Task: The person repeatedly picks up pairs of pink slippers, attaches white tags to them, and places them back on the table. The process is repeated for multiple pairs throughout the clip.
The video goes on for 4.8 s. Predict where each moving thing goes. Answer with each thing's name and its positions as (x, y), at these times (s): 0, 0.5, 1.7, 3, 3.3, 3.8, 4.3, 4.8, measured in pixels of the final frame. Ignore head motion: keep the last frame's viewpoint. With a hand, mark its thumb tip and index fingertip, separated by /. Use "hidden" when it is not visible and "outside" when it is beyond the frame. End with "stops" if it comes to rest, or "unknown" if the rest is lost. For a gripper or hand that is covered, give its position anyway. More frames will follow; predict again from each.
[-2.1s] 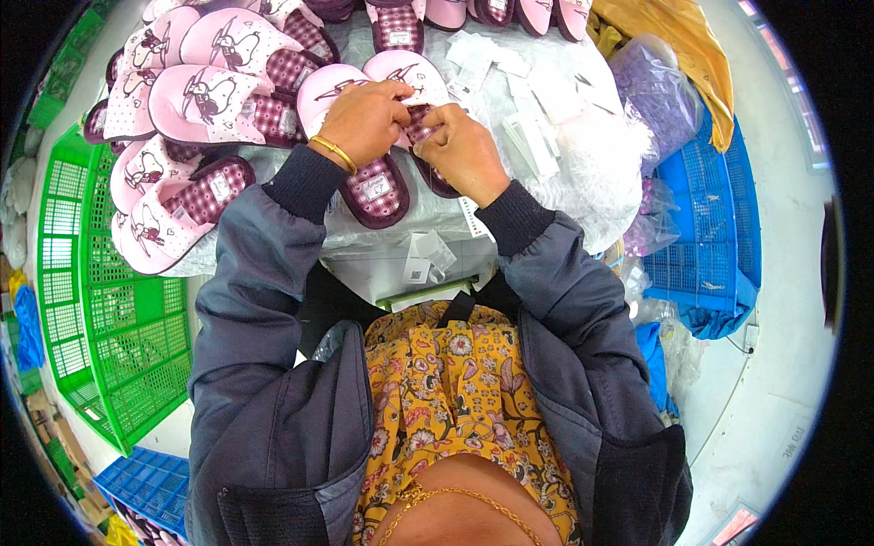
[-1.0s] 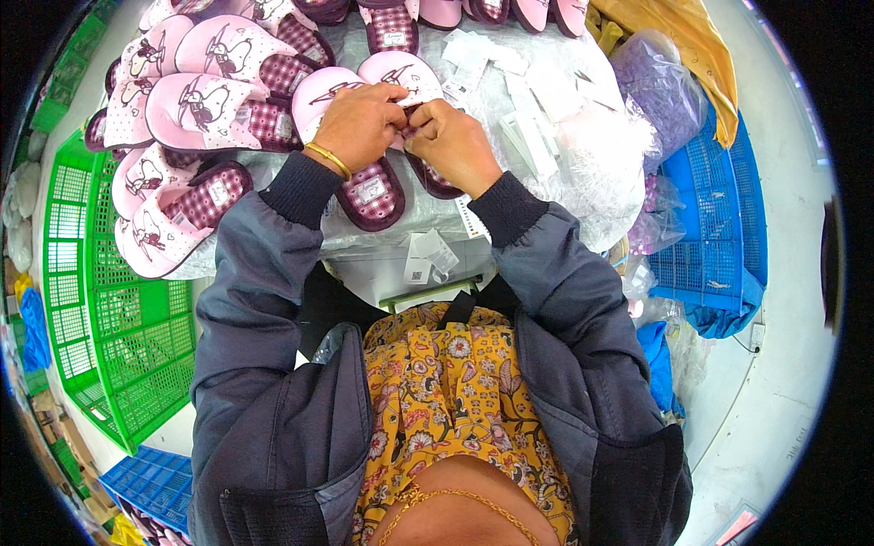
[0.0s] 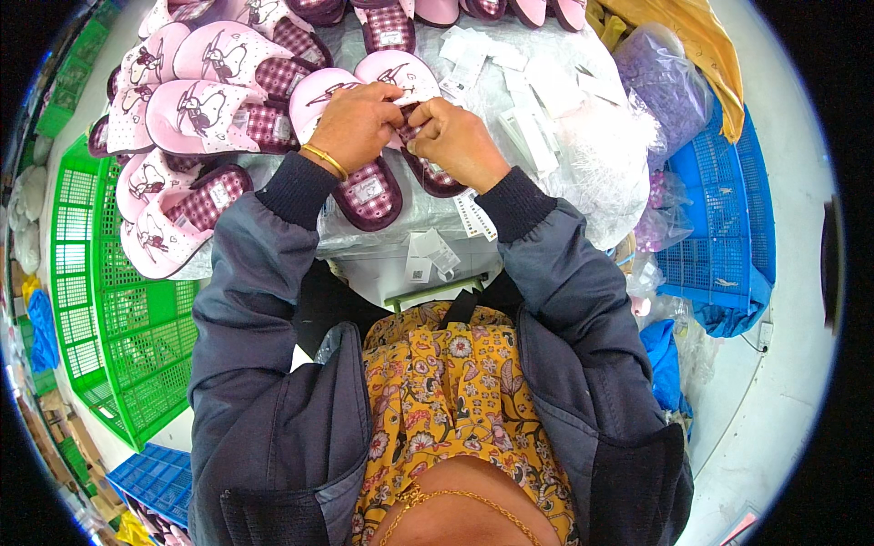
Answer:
left hand: (384, 127)/(395, 122) (384, 126)/(394, 120) (343, 156)/(354, 141) (353, 147)/(362, 135) (348, 136)/(359, 118) (349, 136)/(358, 131) (350, 148)/(359, 136) (353, 146)/(362, 133)
right hand: (414, 146)/(418, 127) (405, 138)/(414, 124) (393, 147)/(392, 139) (376, 149)/(370, 137) (386, 165)/(390, 151) (406, 181)/(411, 169) (383, 149)/(383, 142) (378, 149)/(373, 137)

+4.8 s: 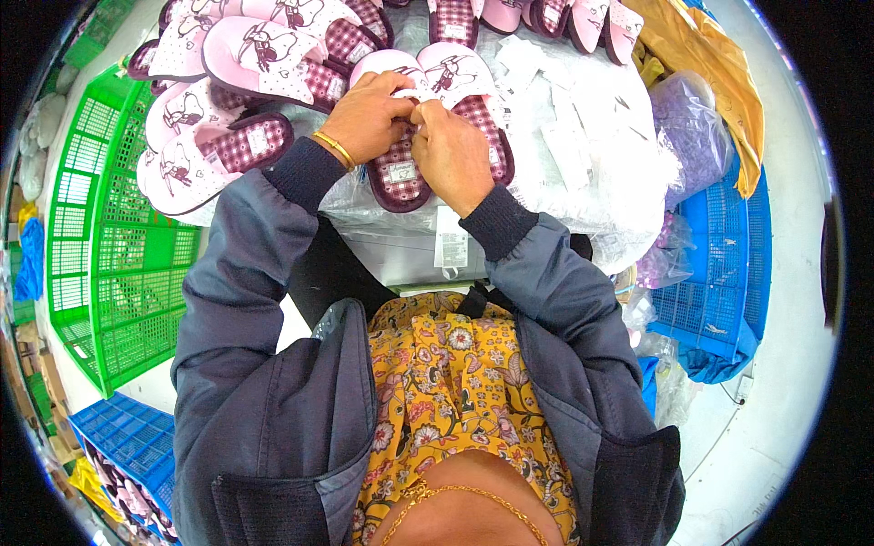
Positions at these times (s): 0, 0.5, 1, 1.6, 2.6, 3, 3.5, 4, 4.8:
bunch of white and pink tags: (451, 239) (451, 239) (449, 234) (477, 212) (462, 147) (469, 143) (472, 134) (480, 154) (481, 163)
left hand: (399, 123)/(411, 113) (398, 112)/(405, 104) (397, 114)/(409, 104) (402, 115)/(408, 105) (407, 107)/(413, 112) (446, 130)/(451, 128) (463, 136)/(466, 130) (461, 131)/(460, 125) (465, 138)/(464, 132)
right hand: (425, 131)/(424, 118) (425, 132)/(432, 120) (457, 246)/(469, 222) (480, 212)/(492, 204) (469, 141)/(475, 134) (480, 137)/(486, 125) (486, 142)/(490, 126) (477, 134)/(478, 127) (477, 137)/(478, 141)

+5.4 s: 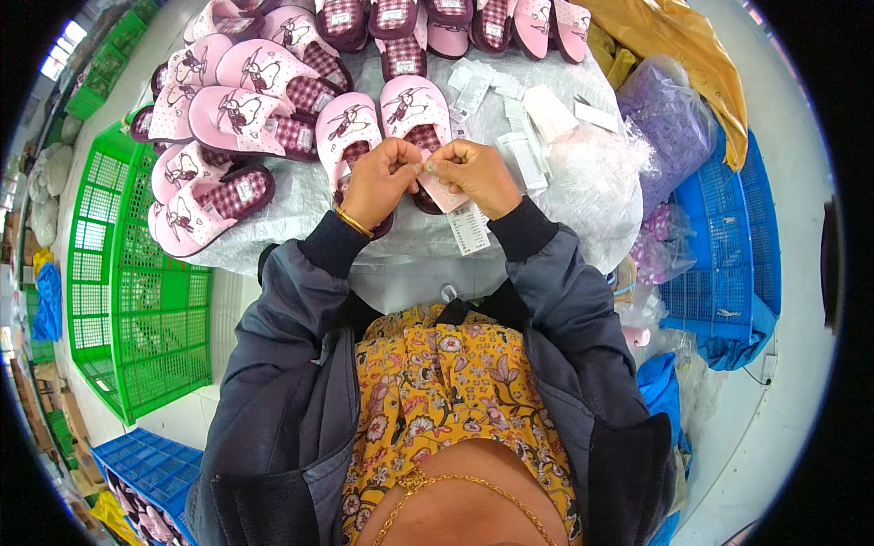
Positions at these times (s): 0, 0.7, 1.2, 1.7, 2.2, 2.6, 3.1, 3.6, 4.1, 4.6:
pair of pink slippers with plaid insoles: (389, 147) (389, 147) (389, 147) (386, 151) (401, 149) outside outside hidden hidden hidden
pair of pink slippers with plaid insoles: (366, 16) (366, 16) (366, 16) (366, 16) (366, 16) (366, 16) outside (386, 11) (376, 163) (379, 166)
bunch of white and pink tags: (441, 188) (439, 192) (439, 193) (431, 181) (466, 43) outside hidden hidden hidden hidden
left hand: (418, 167)/(417, 161) (419, 170)/(419, 163) (414, 172)/(416, 164) (331, 173)/(330, 166) (314, 170)/(314, 166) (325, 172)/(324, 168) (329, 173)/(325, 169) (347, 178)/(335, 166) (347, 171)/(335, 155) (331, 173)/(325, 158)
right hand: (430, 165)/(432, 167) (435, 175)/(432, 170) (427, 174)/(433, 170) (413, 166)/(418, 125) (408, 140)/(409, 122) outside outside (393, 6)/outside (381, 176)/(385, 145) (538, 147)/(554, 126)

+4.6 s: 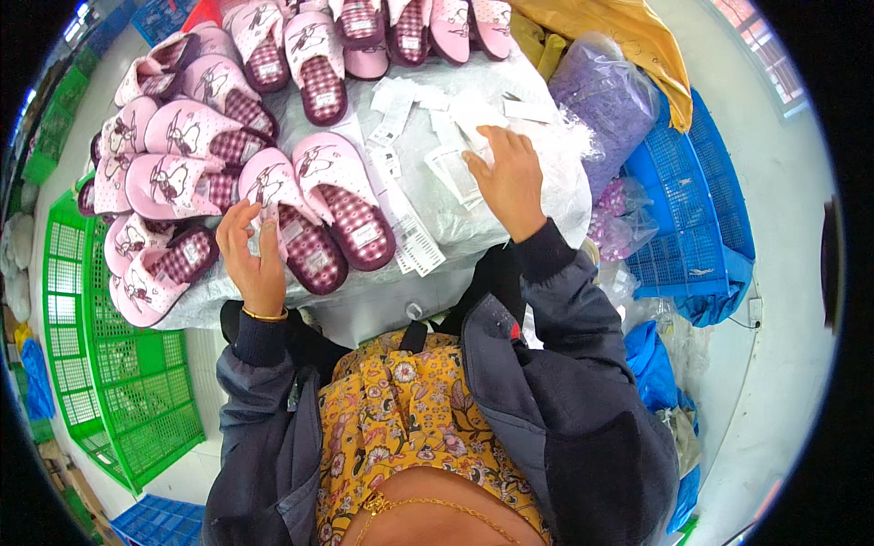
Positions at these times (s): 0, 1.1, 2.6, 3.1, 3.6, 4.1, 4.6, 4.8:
pale pink card tag: (481, 123) (470, 129) (547, 187) (548, 188) (557, 221) (560, 224) (527, 270) (512, 289)
needle with white thread: hidden hidden hidden hidden (568, 230) (549, 249) (553, 262) (525, 266)
left hand: (267, 223)/(258, 209) (372, 199)/(366, 175) (543, 164)/(541, 170) (543, 169)/(542, 173) (546, 211)/(542, 204) (554, 226)/(549, 218) (546, 248)/(546, 253) (524, 257)/(519, 253)
right hand: (470, 156)/(483, 131) (492, 131)/(491, 132) (499, 263)/(501, 254) (561, 316)/(558, 305) (572, 227)/(569, 226) (568, 230)/(571, 216) (557, 257)/(557, 251) (526, 288)/(525, 275)

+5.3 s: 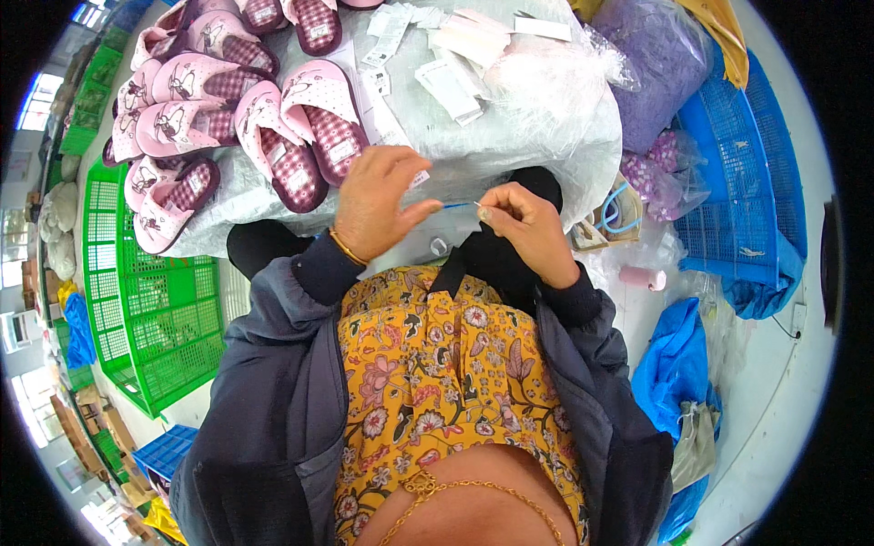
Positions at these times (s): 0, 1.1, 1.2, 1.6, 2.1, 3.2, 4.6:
long white label with QR code: (407, 161) (426, 191) (422, 192) (420, 184) (422, 225) (423, 212) (366, 226)
needle with white thread: (477, 205) (443, 193) hidden hidden hidden (447, 197) hidden
left hand: (430, 198)/(425, 166) (425, 208)/(421, 198) (427, 208)/(427, 198) (425, 216)/(421, 208) (425, 201)/(424, 191) (423, 196)/(422, 194) (397, 204)/(394, 202)
right hand: (483, 213)/(484, 210) (449, 191)/(450, 186) (444, 195)/(446, 190) (441, 202)/(445, 192) (454, 201)/(458, 194) (450, 202)/(454, 177) (426, 227)/(426, 208)

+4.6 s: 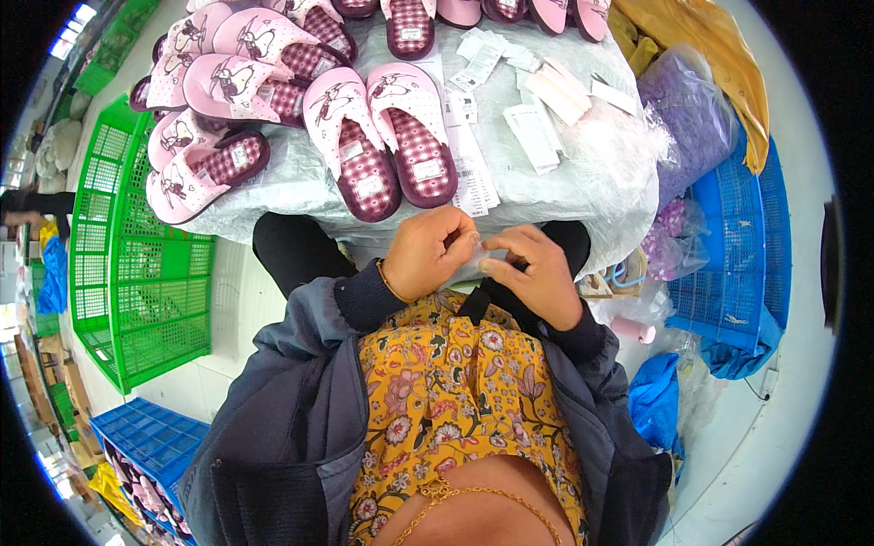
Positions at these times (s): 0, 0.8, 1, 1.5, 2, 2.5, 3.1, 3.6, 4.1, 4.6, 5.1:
long white label with QR code: (471, 259) (455, 274) (494, 280) (514, 262) (522, 195) (528, 198) (518, 218) (534, 245) (525, 242) (529, 245) (520, 230)
small white label: (468, 74) (468, 74) (468, 74) (516, 38) (586, 154) (588, 171) (584, 181) (560, 197) (555, 208) (557, 215) (533, 224)
needle with white thread: hidden hidden hidden hidden (554, 160) (553, 168) (553, 178) (539, 184) (538, 187) (539, 191) (524, 209)
left hand: (471, 235)/(466, 233) (454, 90)/(451, 82) (470, 57)/(454, 48) (481, 51)/(455, 46) (534, 162)/(519, 152) (524, 172)/(525, 153) (525, 173)/(524, 167) (522, 152)/(531, 171) (520, 170)/(533, 186) (526, 179)/(536, 193) (518, 203)/(519, 201)
right hand: (491, 262)/(493, 245) (484, 262)/(484, 253) (506, 262)/(506, 253) (526, 253)/(529, 244) (558, 167)/(570, 142) (553, 174)/(554, 161) (549, 189)/(549, 173) (547, 198)/(547, 185) (547, 200)/(543, 190) (546, 200)/(544, 190) (531, 219)/(532, 209)

